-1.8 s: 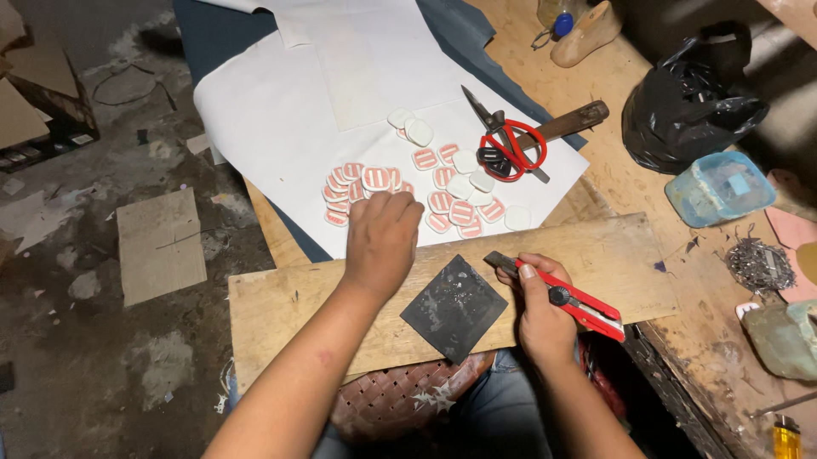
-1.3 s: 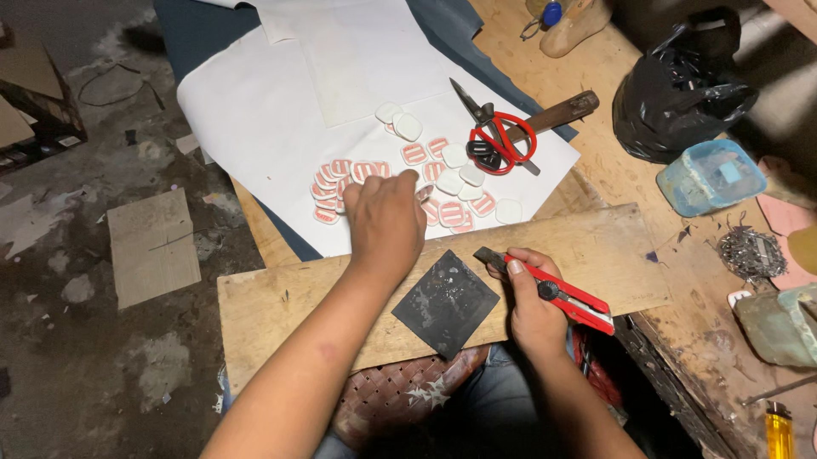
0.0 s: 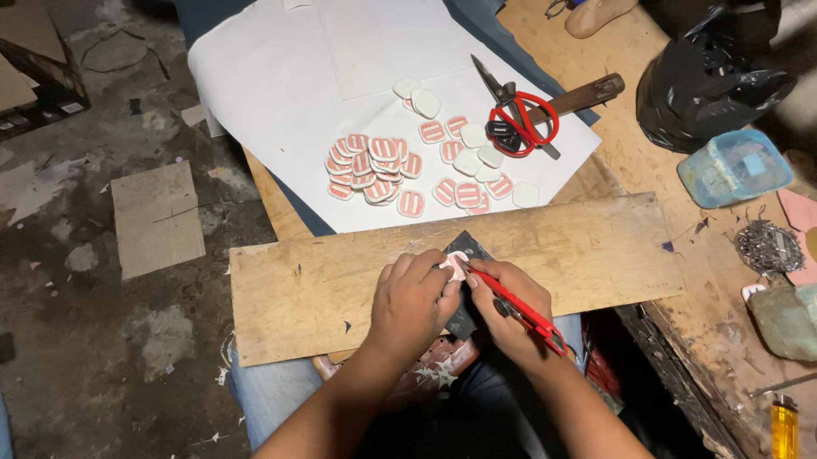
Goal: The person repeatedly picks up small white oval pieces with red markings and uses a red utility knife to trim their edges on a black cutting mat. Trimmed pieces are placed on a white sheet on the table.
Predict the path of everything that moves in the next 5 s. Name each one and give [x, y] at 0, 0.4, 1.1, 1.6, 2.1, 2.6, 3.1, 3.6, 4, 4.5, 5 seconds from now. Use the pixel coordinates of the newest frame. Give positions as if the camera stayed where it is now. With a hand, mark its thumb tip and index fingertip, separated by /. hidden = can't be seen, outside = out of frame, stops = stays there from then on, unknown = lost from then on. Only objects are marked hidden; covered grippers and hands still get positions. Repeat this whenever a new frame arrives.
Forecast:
red utility knife: [516, 306] [528, 308] [490, 325] [516, 328] [510, 329] [548, 291] [545, 296] [549, 289] [548, 293] [531, 299] [532, 303]
white oval piece with red markings: [446, 191] [446, 191] [446, 191] [446, 191] [446, 191] [446, 191] [446, 225] [447, 261] [455, 272] [462, 269] [465, 264]
left hand: [455, 287]/[451, 273] [456, 287]/[447, 277] [449, 289]/[446, 276] [446, 282]/[447, 261] [451, 268]/[446, 251] [413, 205]/[417, 191] [435, 194]/[458, 178] [449, 270]/[443, 244] [459, 295]/[451, 271] [460, 290]/[457, 271] [461, 287]/[456, 276]
right hand: [473, 280]/[475, 265] [483, 282]/[489, 264] [455, 289]/[461, 273] [472, 298]/[476, 281] [472, 299]/[475, 284] [512, 268]/[507, 254] [509, 274]/[503, 259] [514, 269]/[507, 255] [510, 272]/[504, 257] [492, 279]/[493, 262] [488, 281]/[488, 271]

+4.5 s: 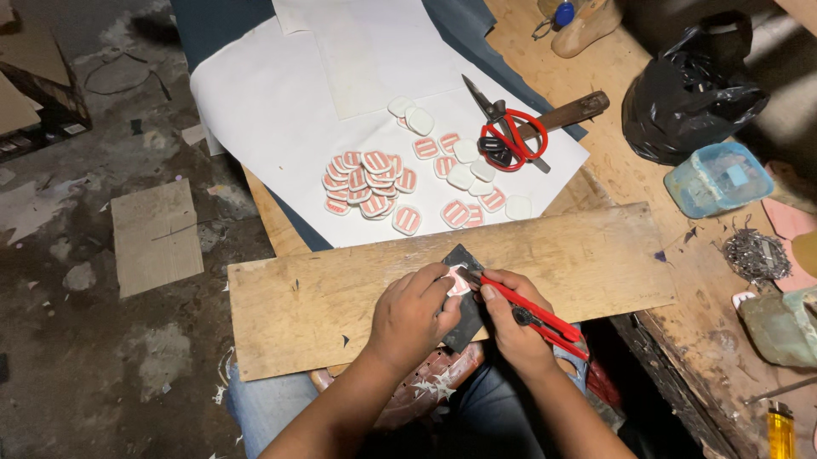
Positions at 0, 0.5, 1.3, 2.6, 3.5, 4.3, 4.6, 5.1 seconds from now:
red utility knife: [526, 310] [526, 314] [506, 328] [505, 345] [538, 312] [522, 309] [516, 313] [512, 311]
white oval piece with red markings: [457, 280] [459, 277] [457, 275] [459, 275] [376, 162] stops
white oval piece with red markings: [456, 214] [456, 214] [456, 214] [456, 214] hidden [452, 276] stops
left hand: [455, 301]/[452, 283] [456, 298]/[451, 288] [453, 298]/[446, 285] [447, 276]/[441, 257] [449, 208]/[467, 194] [452, 298]/[445, 278] [452, 297]/[442, 277] [452, 294]/[447, 282]
right hand: [487, 290]/[487, 273] [483, 293]/[483, 283] [468, 301]/[474, 282] [470, 312]/[474, 294] [505, 287]/[500, 271] [486, 290]/[488, 273] [476, 292]/[479, 274] [470, 290]/[473, 277]

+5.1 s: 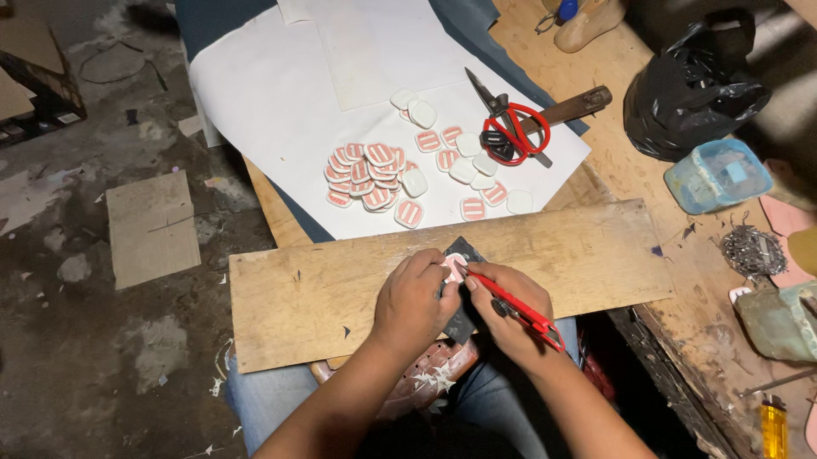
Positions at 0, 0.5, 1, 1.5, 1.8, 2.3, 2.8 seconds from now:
red utility knife: [513, 305] [513, 313] [493, 327] [510, 331] [499, 337] [546, 314] [513, 325]
left hand: [454, 287]/[449, 275] [452, 289]/[445, 278] [450, 291]/[447, 277] [446, 278]/[444, 259] [445, 269]/[438, 254] [441, 271]/[435, 258] [438, 270]/[431, 240]
right hand: [471, 283]/[474, 271] [471, 287]/[477, 268] [458, 295]/[463, 278] [468, 303]/[475, 284] [466, 305]/[473, 288] [504, 283]/[512, 269] [469, 300]/[473, 281]

